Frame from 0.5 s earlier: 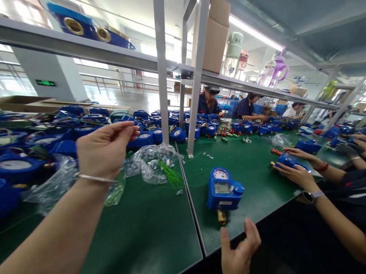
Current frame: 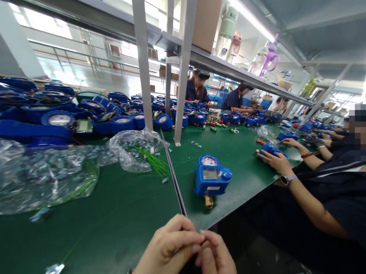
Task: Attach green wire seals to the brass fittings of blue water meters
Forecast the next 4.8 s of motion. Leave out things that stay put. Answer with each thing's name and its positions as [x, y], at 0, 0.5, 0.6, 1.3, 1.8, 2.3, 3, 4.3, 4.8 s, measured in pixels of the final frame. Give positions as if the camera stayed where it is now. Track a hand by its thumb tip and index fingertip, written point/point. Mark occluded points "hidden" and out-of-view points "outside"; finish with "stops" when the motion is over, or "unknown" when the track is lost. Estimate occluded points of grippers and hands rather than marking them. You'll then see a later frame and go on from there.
blue water meter: [210, 180] [210, 180] [210, 180] [216, 172] stops
green wire seal: [200, 237] [211, 229] [231, 214] [247, 194] [246, 197] [244, 197] [241, 195] [240, 209] [224, 195]
left hand: [201, 245]/[208, 249] [195, 225]/[198, 225] [195, 212]/[197, 208] [211, 188]/[213, 170] [208, 188]/[213, 170] stops

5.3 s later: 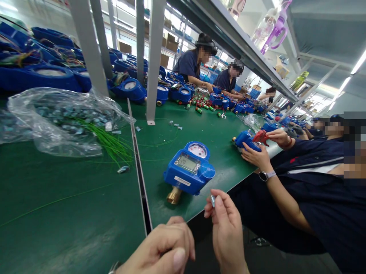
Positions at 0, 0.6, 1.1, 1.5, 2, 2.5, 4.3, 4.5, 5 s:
green wire seal: [213, 201] [212, 212] [208, 214] [207, 214] [204, 215] [201, 217] [195, 213] [197, 221] [196, 228]
left hand: [185, 250]/outside [202, 213]/[202, 222] [199, 215]/[199, 225] [199, 215]/[199, 226] [195, 213]/[199, 206] [199, 214]/[200, 219] [195, 214]/[198, 211] [197, 219]/[201, 220] [194, 221]/[191, 245]
right hand: [219, 200]/[212, 193] [216, 219]/[213, 205] [211, 225]/[211, 207] [207, 226]/[208, 209] [200, 229]/[211, 202] [199, 226]/[197, 217] [202, 215]/[193, 222] [201, 223]/[195, 235] [202, 237]/[194, 238]

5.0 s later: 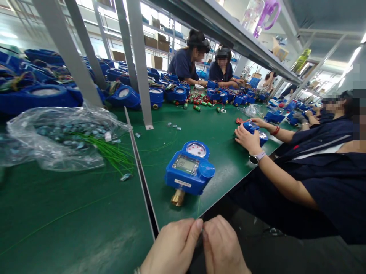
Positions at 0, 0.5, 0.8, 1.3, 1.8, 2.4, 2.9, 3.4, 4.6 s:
green wire seal: [202, 228] [205, 230] [202, 223] [203, 220] [202, 218] [201, 213] [199, 206] [198, 206] [198, 203]
left hand: [199, 222]/[198, 245] [201, 218]/[199, 240] [199, 215]/[198, 236] [199, 211]/[197, 233] [198, 209]/[197, 228] [195, 207]/[196, 223] [193, 206]/[195, 220] [191, 204]/[193, 218] [165, 177]/[167, 186]
right hand: [208, 237]/[200, 237] [205, 235]/[199, 233] [204, 226]/[198, 231] [204, 224]/[198, 224] [203, 222]/[198, 221] [200, 219]/[195, 216] [199, 208]/[199, 224] [197, 211]/[195, 221] [211, 204]/[207, 197]

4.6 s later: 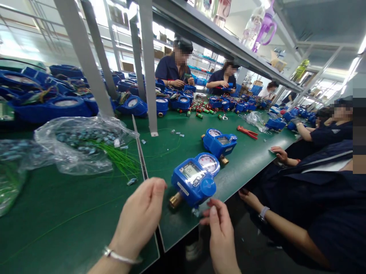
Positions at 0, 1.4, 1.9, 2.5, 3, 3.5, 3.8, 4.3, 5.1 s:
blue water meter: [195, 180] [195, 180] [192, 176] [199, 173] stops
green wire seal: [200, 209] [206, 195] hidden hidden hidden hidden hidden hidden hidden
green wire seal: hidden hidden hidden [233, 203] [217, 189] [212, 188] [204, 191] [212, 204] [210, 214]

